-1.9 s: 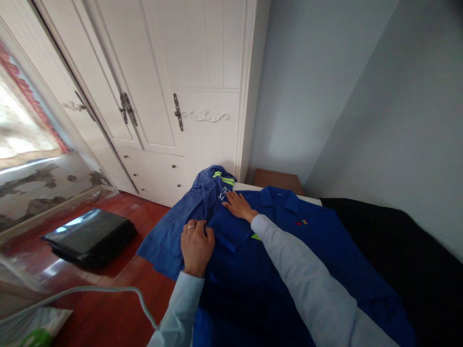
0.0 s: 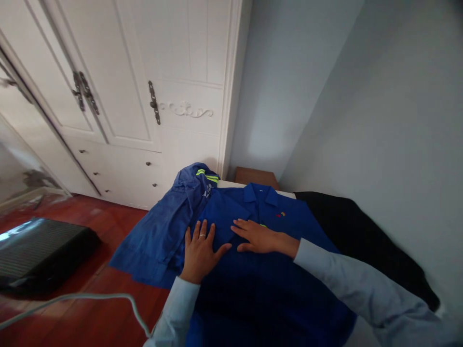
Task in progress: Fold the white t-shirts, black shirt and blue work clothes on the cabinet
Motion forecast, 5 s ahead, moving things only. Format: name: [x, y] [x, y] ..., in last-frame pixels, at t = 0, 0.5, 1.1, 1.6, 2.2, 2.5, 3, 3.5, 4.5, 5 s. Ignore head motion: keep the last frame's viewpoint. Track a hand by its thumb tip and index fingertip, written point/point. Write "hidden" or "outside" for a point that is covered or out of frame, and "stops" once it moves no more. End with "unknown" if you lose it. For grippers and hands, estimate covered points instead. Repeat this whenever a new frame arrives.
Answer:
royal blue short-sleeved work shirt: [264, 265] [264, 269] [258, 255] [259, 257] [258, 255] [257, 256] [257, 255] [260, 259] stops
left hand: [227, 243]/[214, 225] [242, 221]/[235, 207] [250, 208]/[241, 198] unknown
right hand: [236, 248]/[230, 228] [280, 243]/[276, 221] [278, 217]/[277, 206] [261, 237]/[260, 220] [301, 292]/[300, 261] [318, 284]/[315, 260] [348, 287]/[348, 283] [368, 286]/[363, 286] [342, 344]/[330, 329] outside

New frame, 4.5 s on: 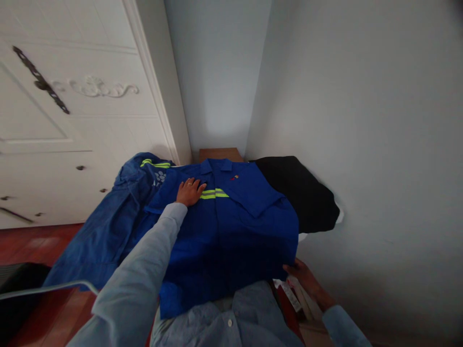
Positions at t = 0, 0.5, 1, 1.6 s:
left hand: [204, 186]/[200, 181] [204, 183]/[203, 182] [163, 223]/[169, 217] [164, 261]/[159, 266]
right hand: [285, 264]/[280, 257] [290, 266]/[291, 273] [277, 296]/[286, 304] [235, 270]/[229, 263]

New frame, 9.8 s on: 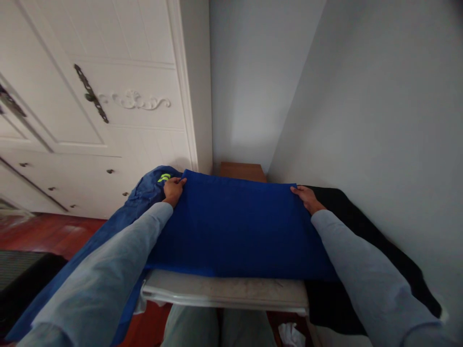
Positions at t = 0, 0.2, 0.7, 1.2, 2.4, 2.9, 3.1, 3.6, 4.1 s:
left hand: [185, 180]/[183, 181] [183, 179]/[182, 181] [228, 224]/[225, 206] [201, 229]/[196, 214] [210, 196]/[197, 190] [209, 197]/[196, 190] [209, 198]/[196, 190] [209, 197]/[197, 190] [206, 201]/[208, 199]
right hand: [287, 188]/[290, 190] [288, 189]/[291, 191] [239, 249]/[235, 227] [308, 254]/[302, 233] [265, 198]/[267, 190] [215, 203]/[217, 193] [220, 196]/[223, 187] [272, 195]/[275, 189] [252, 204]/[253, 192]

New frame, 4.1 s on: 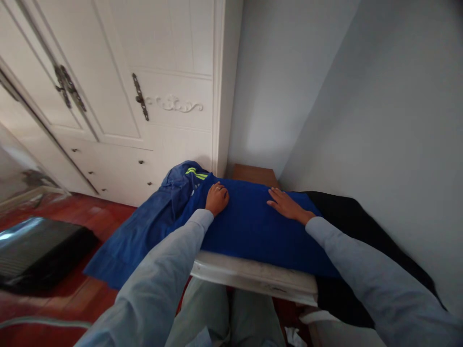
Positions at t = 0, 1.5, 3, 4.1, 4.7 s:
royal blue short-sleeved work shirt: [253, 224] [236, 222] [255, 224] stops
left hand: [227, 193]/[228, 192] [198, 258]/[205, 244] [202, 256]/[203, 242] stops
right hand: [267, 201]/[268, 191] [236, 188]/[243, 181] [357, 284]/[351, 266] [353, 271]/[349, 270] [356, 270]/[352, 276]

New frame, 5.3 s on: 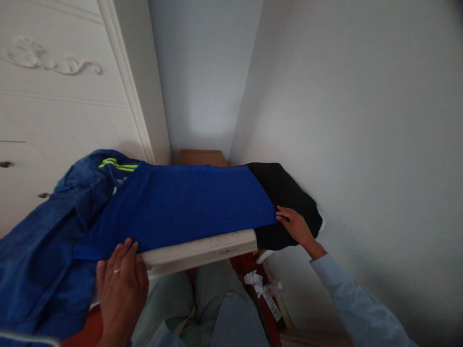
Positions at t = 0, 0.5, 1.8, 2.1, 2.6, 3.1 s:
left hand: [140, 260]/[141, 242] [140, 261]/[141, 241] [138, 262]/[141, 245] [131, 268]/[129, 256] [154, 258]/[162, 247] [164, 224]/[167, 225]
right hand: [277, 216]/[273, 216] [281, 211]/[277, 214] [280, 236]/[274, 219] [280, 237]/[278, 218] [218, 257]/[211, 246] [220, 227]/[216, 227]

